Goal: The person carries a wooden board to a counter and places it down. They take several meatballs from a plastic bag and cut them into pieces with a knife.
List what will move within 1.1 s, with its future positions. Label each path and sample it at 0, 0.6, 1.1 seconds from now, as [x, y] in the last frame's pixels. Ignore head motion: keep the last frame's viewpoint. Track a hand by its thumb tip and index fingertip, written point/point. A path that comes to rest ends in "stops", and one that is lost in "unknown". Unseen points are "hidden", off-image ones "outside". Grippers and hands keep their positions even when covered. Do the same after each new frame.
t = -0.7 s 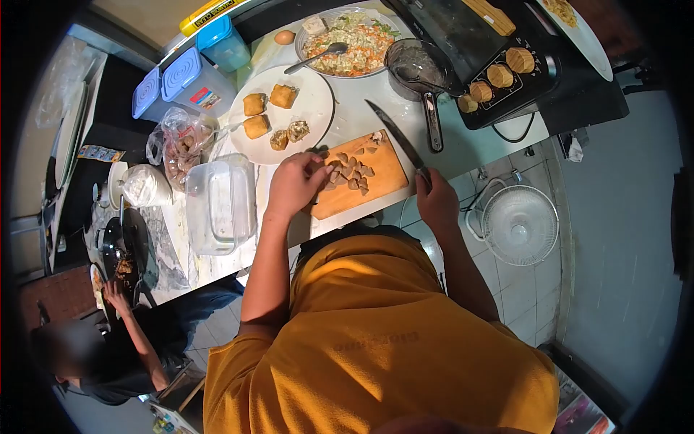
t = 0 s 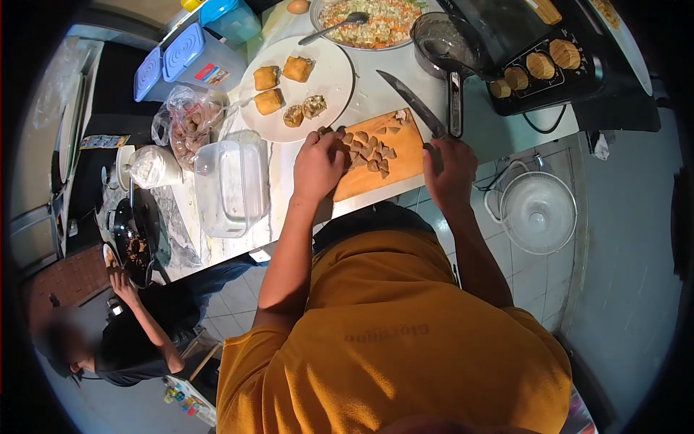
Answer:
left hand: [339, 153]/[339, 135] [322, 168]/[302, 167] [320, 171]/[306, 172]
right hand: [429, 153]/[437, 140] [408, 159]/[424, 141] [411, 177]/[432, 157]

